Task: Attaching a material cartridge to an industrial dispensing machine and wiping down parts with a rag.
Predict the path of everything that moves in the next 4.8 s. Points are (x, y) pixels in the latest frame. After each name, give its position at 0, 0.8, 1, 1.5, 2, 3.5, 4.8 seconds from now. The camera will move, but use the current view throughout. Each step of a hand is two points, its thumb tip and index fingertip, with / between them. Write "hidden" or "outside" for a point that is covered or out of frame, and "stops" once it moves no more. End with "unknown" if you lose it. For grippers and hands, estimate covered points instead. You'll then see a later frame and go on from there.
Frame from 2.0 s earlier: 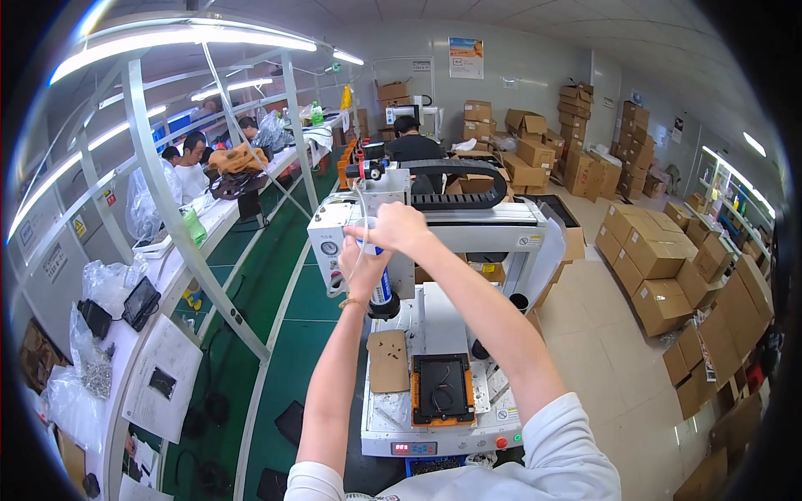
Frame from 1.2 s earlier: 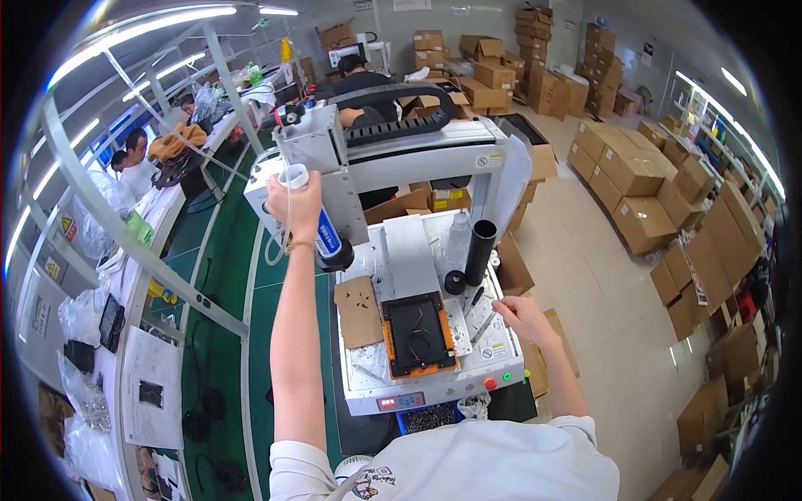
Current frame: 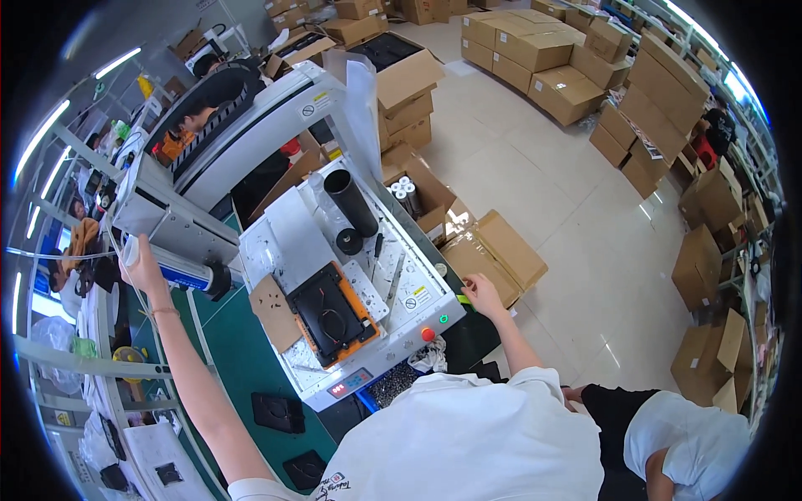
beige wrapped plunger cap: (441, 269) (456, 257) (467, 256) (464, 263) (474, 261) (480, 267) (405, 256)
left hand: (141, 234)/(137, 239) (144, 226)/(137, 246) (146, 232)/(140, 247) (153, 230)/(150, 235) stops
right hand: (463, 290)/(465, 279) (462, 252)/(458, 253) (478, 251)/(469, 253) (479, 259)/(468, 259) (490, 258)/(479, 258) (492, 261)/(480, 264) (421, 243)/(397, 246)

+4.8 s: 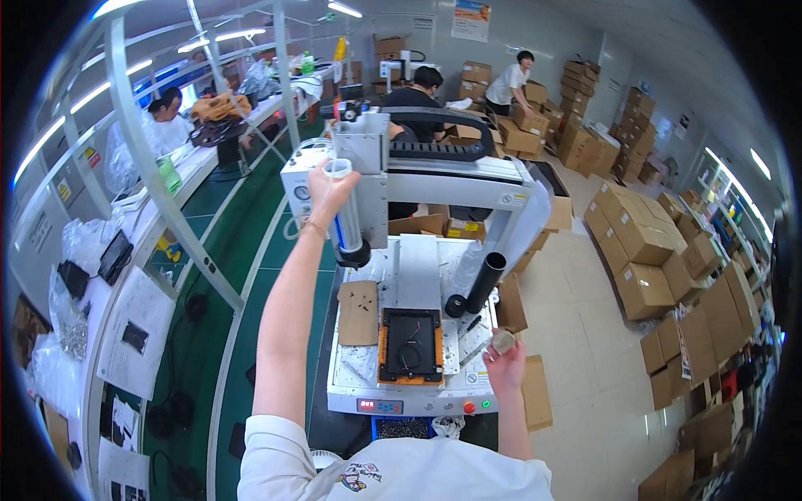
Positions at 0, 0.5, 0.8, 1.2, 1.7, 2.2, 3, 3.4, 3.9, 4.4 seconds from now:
beige wrapped plunger cap: (503, 341) (464, 337) (461, 332) (463, 311) (486, 378) (474, 403) (499, 394) (507, 400) (503, 400) (499, 400)
green utility knife: hidden hidden hidden hidden hidden (498, 402) (535, 417) (523, 412) (529, 417) (524, 410)
left hand: (354, 173)/(346, 170) (352, 167)/(333, 168) (355, 172)/(341, 169) (384, 215)/(337, 195) (481, 397)/(488, 379) (472, 415)/(466, 406) (497, 402)/(494, 399) (504, 405)/(504, 406) (500, 407)/(500, 405) (495, 408)/(493, 404)
right hand: (518, 339)/(500, 331) (478, 337)/(470, 320) (474, 332)/(464, 319) (469, 327)/(475, 299) (482, 401)/(505, 375) (503, 411)/(507, 404) (537, 420)/(530, 413) (521, 420)/(520, 416) (524, 421)/(525, 407) (522, 418)/(525, 405)

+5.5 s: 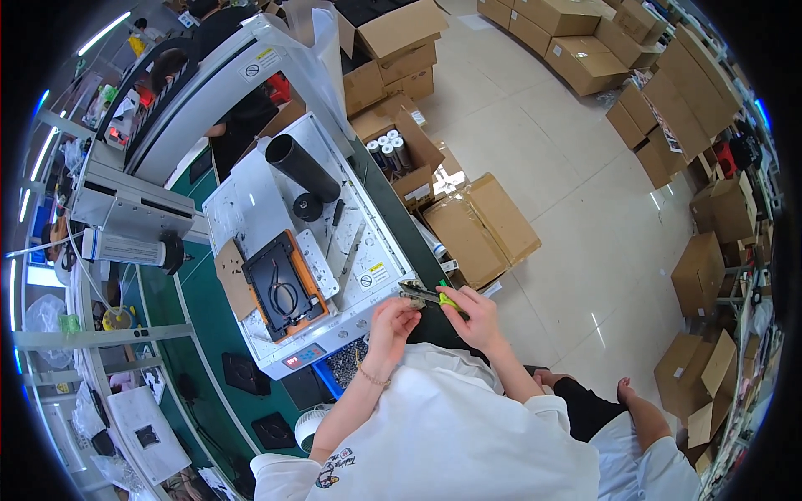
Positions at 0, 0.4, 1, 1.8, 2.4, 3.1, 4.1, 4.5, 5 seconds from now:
beige wrapped plunger cap: (412, 293) (415, 296) (419, 297) (397, 294) (395, 288) (391, 288) (381, 285) (381, 290) (363, 295)
green utility knife: (444, 299) (455, 291) (458, 288) (428, 278) (428, 265) (435, 266) (435, 221) (436, 228) (439, 260)
left hand: (408, 302)/(404, 304) (424, 309)/(408, 303) (418, 307)/(411, 304) (401, 302)/(390, 303) (391, 294)/(392, 296) (403, 299)/(382, 290) (367, 299)/(386, 276) (363, 302)/(398, 282) (350, 312)/(367, 288)
right hand: (443, 307)/(441, 290) (427, 304)/(436, 289) (437, 289)/(442, 288) (413, 293)/(413, 284) (411, 270)/(412, 268) (416, 278)/(414, 279) (434, 229)/(439, 228) (432, 234)/(440, 233) (444, 266)/(442, 251)

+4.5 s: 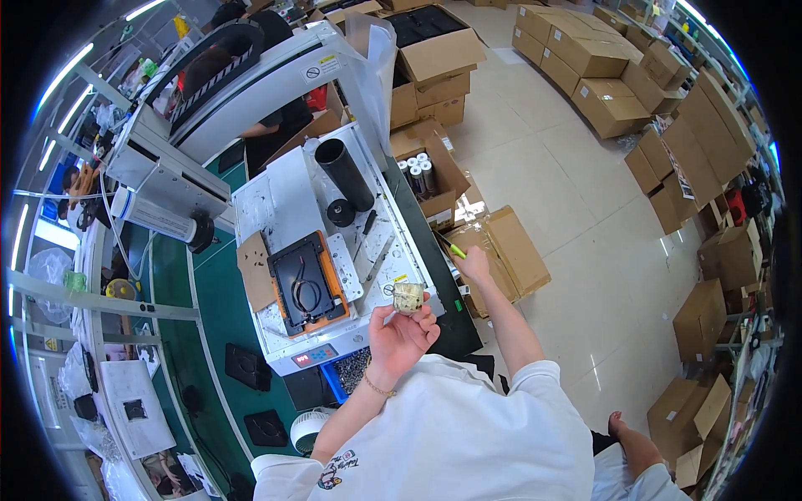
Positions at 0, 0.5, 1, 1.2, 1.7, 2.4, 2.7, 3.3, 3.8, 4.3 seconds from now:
beige wrapped plunger cap: (409, 297) (389, 300) (359, 306) (308, 302) (108, 214) (121, 206) (130, 189) (128, 194) (128, 189) (127, 198)
green utility knife: (456, 250) (456, 281) (450, 283) hidden hidden hidden hidden hidden hidden hidden
left hand: (389, 306)/(423, 292) (374, 314)/(392, 294) (370, 323)/(343, 299) (321, 315)/(294, 295) (123, 211)/(105, 208) (133, 201)/(122, 200) (152, 170)/(138, 181) (143, 180)/(139, 183) (143, 179)/(139, 183) (136, 204)/(121, 215)
right hand: (452, 256)/(460, 256) (460, 288)/(460, 273) (454, 288)/(448, 270) (465, 272)/(468, 255) (458, 284)/(461, 269) (463, 289)/(466, 276) (466, 288)/(470, 277) (456, 293)/(458, 286) (392, 214)/(402, 198) (324, 162)/(341, 131)

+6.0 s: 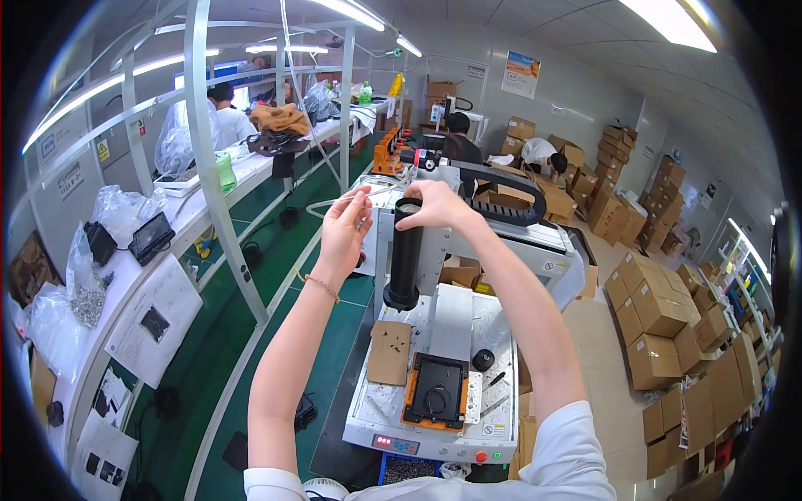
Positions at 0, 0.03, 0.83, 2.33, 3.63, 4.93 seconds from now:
clear air hose: (352, 197) (348, 197) (342, 193) (350, 197) (354, 208) (353, 218)
left hand: (360, 194)/(367, 188) (357, 194)/(364, 188) (357, 186)/(363, 181) (355, 192)/(362, 188) (354, 203)/(360, 198) (356, 211)/(362, 204)
right hand: (400, 226)/(407, 196) (397, 226)/(409, 197) (385, 217)/(420, 204) (387, 210)/(412, 201) (384, 217)/(405, 202) (380, 218)/(405, 203)

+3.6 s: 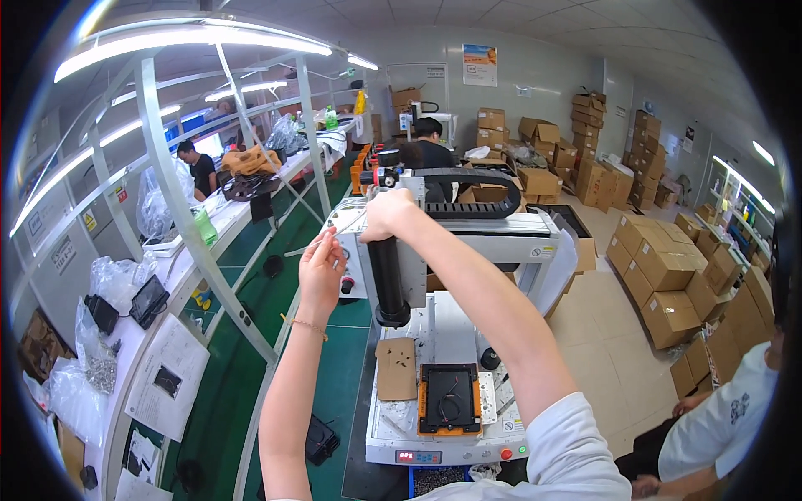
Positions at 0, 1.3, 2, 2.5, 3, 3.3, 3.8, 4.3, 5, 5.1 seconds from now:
clear air hose: (327, 239) (329, 250) (331, 246) (335, 242) (334, 251) (360, 287) stops
left hand: (327, 235)/(333, 228) (330, 241)/(336, 233) (333, 244)/(340, 236) (332, 242)/(338, 232) (359, 252)/(352, 238) (401, 252)/(363, 242) (383, 238)/(368, 236) (400, 235)/(372, 231) (400, 261)/(371, 259) (400, 264)/(372, 257)
right hand: (361, 241)/(379, 221) (357, 243)/(380, 222) (354, 245)/(382, 224) (362, 250)/(381, 225) (361, 246)/(387, 228) (392, 240)/(420, 226) (485, 362)/(501, 360) (506, 391)/(514, 389) (357, 261)/(359, 232) (359, 260)/(356, 232)

